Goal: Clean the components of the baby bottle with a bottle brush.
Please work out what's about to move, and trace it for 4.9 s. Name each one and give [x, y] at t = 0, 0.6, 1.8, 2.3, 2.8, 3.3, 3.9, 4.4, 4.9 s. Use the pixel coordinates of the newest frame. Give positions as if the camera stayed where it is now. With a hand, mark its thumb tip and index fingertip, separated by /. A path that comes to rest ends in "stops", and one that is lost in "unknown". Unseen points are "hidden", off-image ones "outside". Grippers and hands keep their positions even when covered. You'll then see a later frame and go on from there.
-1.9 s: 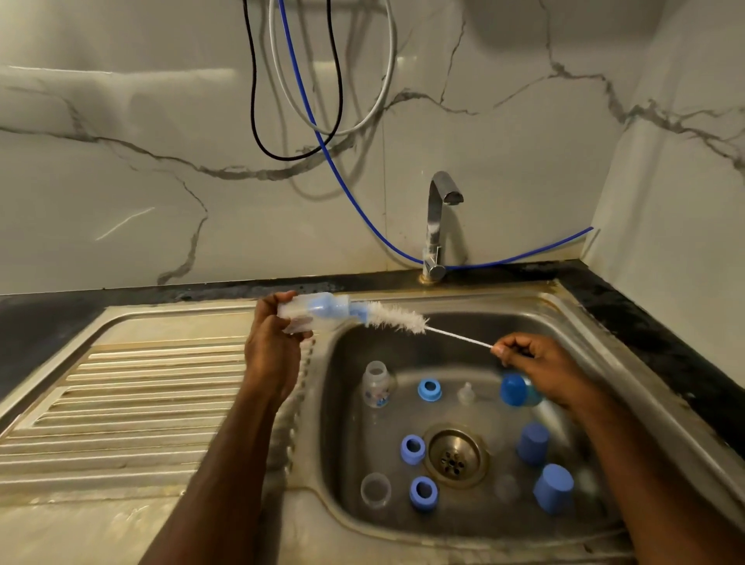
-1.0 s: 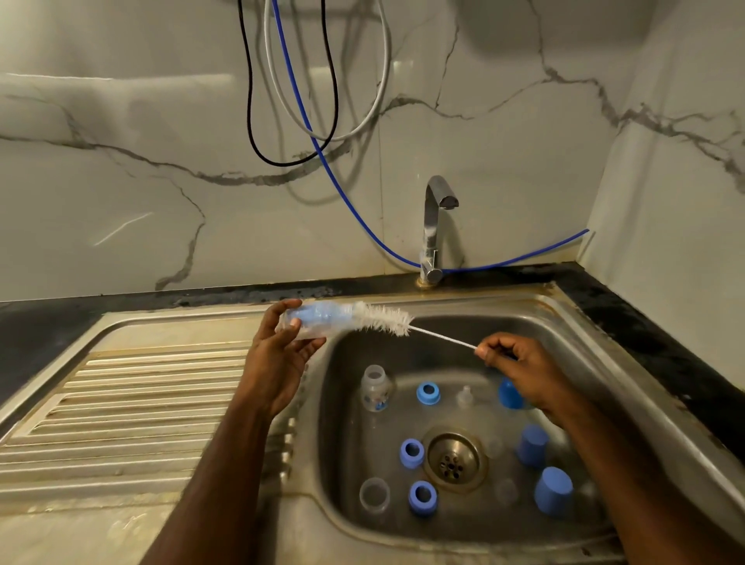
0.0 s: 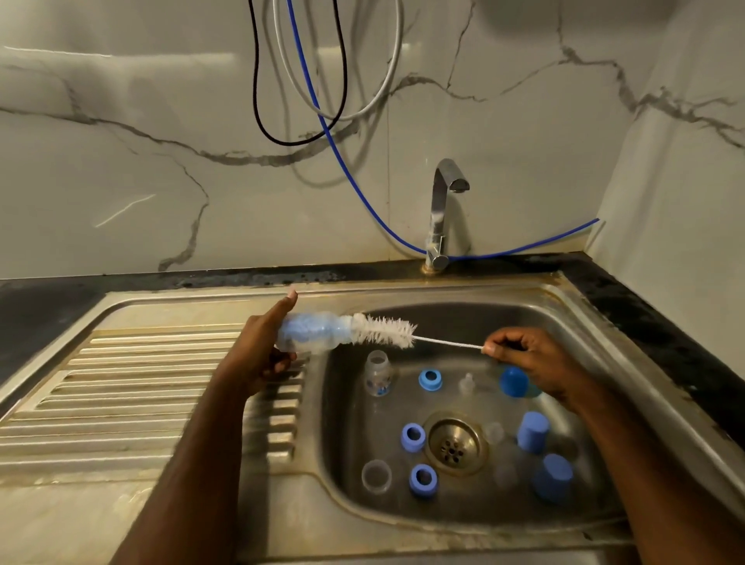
blue and white bottle brush: [392, 332] [402, 324] [408, 322] [400, 332] [399, 343] [402, 329] [384, 323] [383, 329] [404, 305]
clear baby bottle: [313, 332] [324, 311] [336, 307] [320, 331] [313, 343] [331, 324] [308, 312] [310, 315] [274, 302]
left hand: [297, 294]/[316, 326] [318, 314]/[317, 291] [333, 321]/[321, 285] [303, 297]/[301, 334] [299, 307]/[288, 340] [319, 339]/[316, 306] [293, 302]/[301, 294] [294, 321]/[292, 290] [245, 295]/[254, 301]
right hand: [487, 351]/[481, 351] [491, 350]/[487, 358] [495, 345]/[491, 352] [496, 348]/[493, 341] [495, 351]/[492, 345] [494, 346]/[492, 353] [493, 333]/[488, 323] [487, 344]/[483, 353] [501, 333]/[500, 350]

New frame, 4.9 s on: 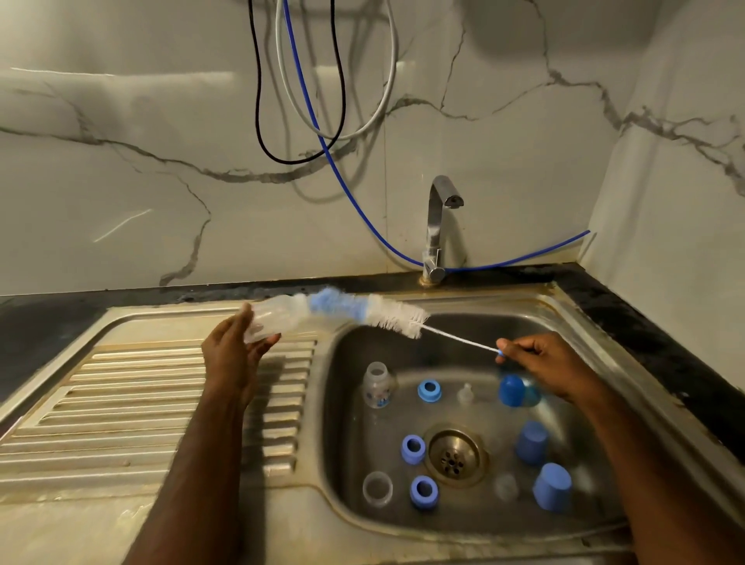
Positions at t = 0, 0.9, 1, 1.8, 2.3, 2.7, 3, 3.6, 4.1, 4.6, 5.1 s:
blue and white bottle brush: [402, 317] [399, 299] [390, 299] [389, 296] [382, 278] [387, 279] [378, 276] [373, 317] [376, 304] [371, 306] [363, 304]
clear baby bottle: [275, 316] [340, 308] [356, 322] [348, 311] [356, 315] [366, 326] [375, 331] [338, 326] [365, 319] [333, 320] [349, 326]
left hand: [246, 310]/[255, 315] [334, 315]/[343, 311] [351, 329]/[357, 322] [343, 337]/[332, 293] [332, 309]/[370, 325] [355, 325]/[369, 330] [358, 326]/[380, 333] [339, 320]/[336, 309] [361, 324]/[358, 310] [337, 312]/[339, 314] [349, 313]/[347, 301]
right hand: [496, 344]/[496, 360] [482, 348]/[476, 347] [474, 348]/[469, 346] [473, 348]/[466, 346] [473, 332]/[467, 324] [475, 337]/[468, 331] [461, 341]/[454, 338] [460, 368]/[454, 370] [449, 365]/[445, 369] [453, 368]/[449, 374] [443, 367]/[440, 373]

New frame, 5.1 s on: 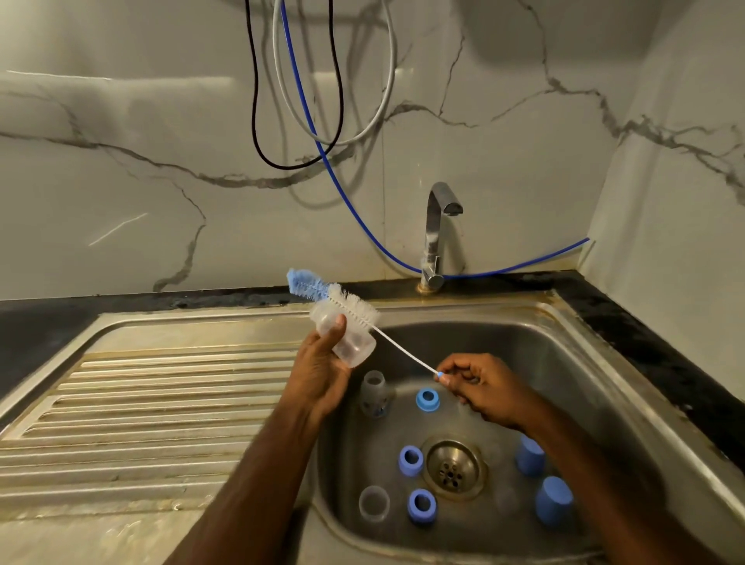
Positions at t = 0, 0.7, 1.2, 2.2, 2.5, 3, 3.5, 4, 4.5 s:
blue and white bottle brush: [361, 312] [373, 308] [371, 306] [346, 317] [353, 317] [355, 326] [351, 323] [362, 321] [368, 318]
clear baby bottle: [346, 334] [344, 331] [355, 343] [349, 329] [343, 329] [333, 326] [351, 328] [356, 334] [353, 338]
left hand: [346, 321]/[344, 309] [340, 319]/[349, 313] [345, 324]/[360, 323] [332, 323]/[354, 325] [329, 323]/[350, 326] [320, 317]/[337, 316] [334, 323]/[352, 320] [338, 323]/[352, 321] [344, 333]/[341, 320]
right hand: [442, 378]/[439, 383] [454, 378]/[450, 387] [457, 363]/[451, 363] [440, 368]/[435, 367] [449, 363]/[443, 363] [453, 363]/[447, 362] [443, 373]/[439, 374] [456, 365]/[450, 367] [464, 363]/[457, 366]

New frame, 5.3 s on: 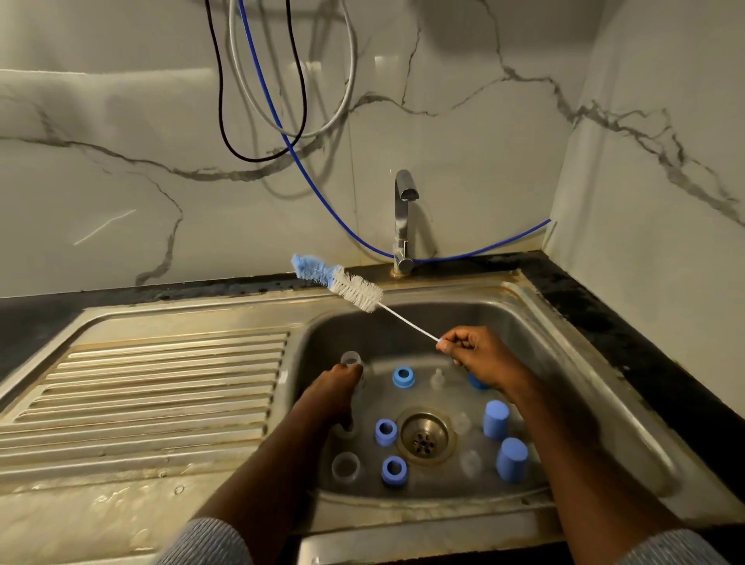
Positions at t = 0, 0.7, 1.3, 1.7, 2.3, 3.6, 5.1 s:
blue and white bottle brush: [363, 295] [372, 291] [373, 275] [339, 305] [349, 280] [340, 297] [352, 296]
periwinkle blue screw ring: [385, 432] [385, 432] [395, 350] [329, 319] [356, 305] [342, 309] [344, 318]
left hand: [351, 428]/[357, 371] [384, 430]/[405, 408] [395, 351]/[396, 339] [324, 313]/[333, 304] [342, 308]/[352, 302] [331, 304]/[346, 305] [355, 328]/[320, 294]
right hand: [440, 345]/[437, 348] [448, 340]/[445, 344] [443, 333]/[440, 339] [425, 349]/[425, 355] [424, 337]/[427, 345] [420, 349]/[427, 355] [434, 342]/[439, 347]

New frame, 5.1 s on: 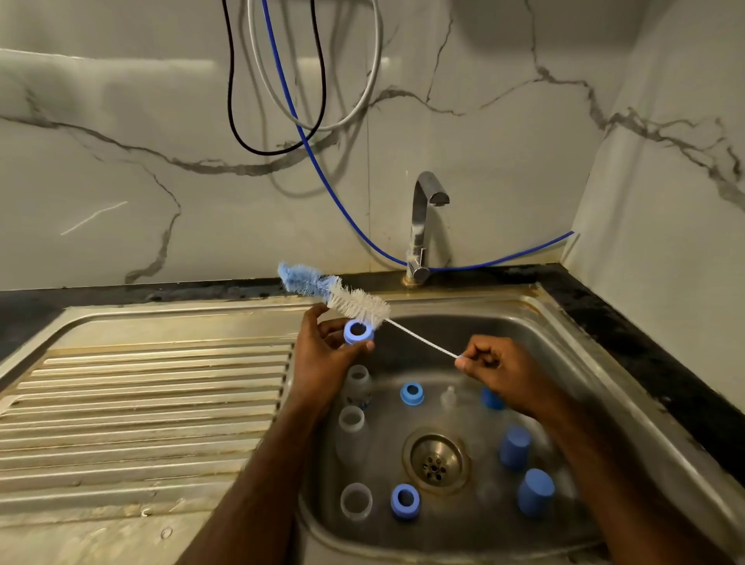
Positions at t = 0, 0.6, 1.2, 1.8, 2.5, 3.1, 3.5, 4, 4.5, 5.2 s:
blue and white bottle brush: [367, 308] [366, 305] [364, 299] [352, 302] [364, 295] [361, 305] [359, 309] [356, 298] [362, 306] [359, 305]
periwinkle blue screw ring: [359, 332] [346, 321] [352, 319] [353, 322] [357, 321] [333, 316] [331, 317] [347, 319] [349, 320] [340, 318]
left hand: [370, 343]/[332, 304] [338, 315]/[342, 306] [340, 314]/[346, 306] [340, 319]/[345, 305] [354, 321]/[358, 310] [331, 315]/[332, 303] [332, 316]/[334, 304] [348, 319]/[349, 311] [349, 322]/[351, 313] [330, 308]/[346, 315]
right hand: [456, 362]/[462, 368] [454, 361]/[461, 369] [448, 360]/[455, 368] [441, 360]/[444, 367] [450, 358]/[454, 366] [450, 362]/[455, 369] [447, 370]/[455, 378] [442, 363]/[447, 371] [452, 368]/[458, 375] [448, 364]/[455, 373]

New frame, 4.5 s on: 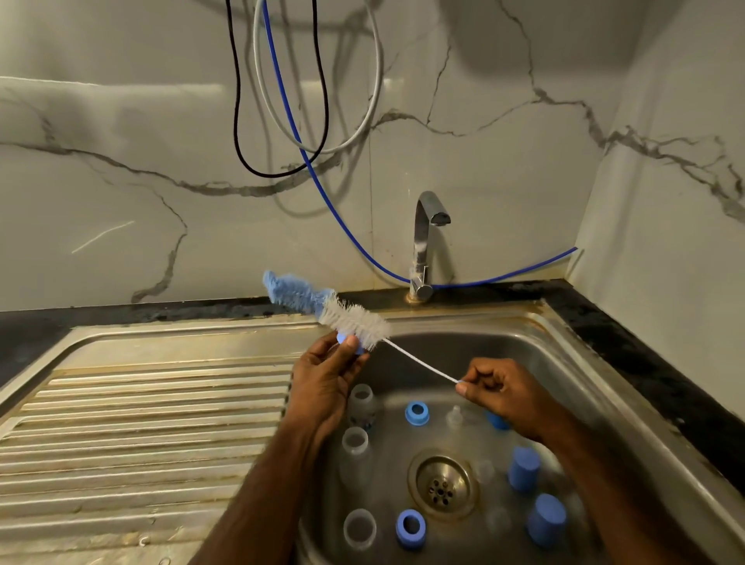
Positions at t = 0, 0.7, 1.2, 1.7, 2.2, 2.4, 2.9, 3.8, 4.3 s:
blue and white bottle brush: [364, 325] [362, 325] [352, 327] [359, 317] [367, 316] [375, 309] [398, 308] [400, 322] [401, 324]
periwinkle blue screw ring: [352, 340] [342, 338] [354, 339] [346, 341] [341, 336] [364, 341] [384, 368] [419, 463] [411, 474]
left hand: [351, 342]/[354, 332] [333, 328]/[349, 335] [357, 344]/[356, 335] [338, 337]/[359, 326] [334, 338]/[355, 326] [362, 346]/[367, 330] [379, 373]/[385, 349] [410, 466]/[421, 451] [411, 474]/[423, 447]
right hand: [456, 388]/[463, 395] [452, 384]/[459, 394] [446, 379]/[451, 387] [446, 386]/[450, 397] [451, 390]/[457, 402] [453, 385]/[461, 398] [473, 375]/[480, 388] [476, 377]/[486, 388] [480, 378]/[488, 389]

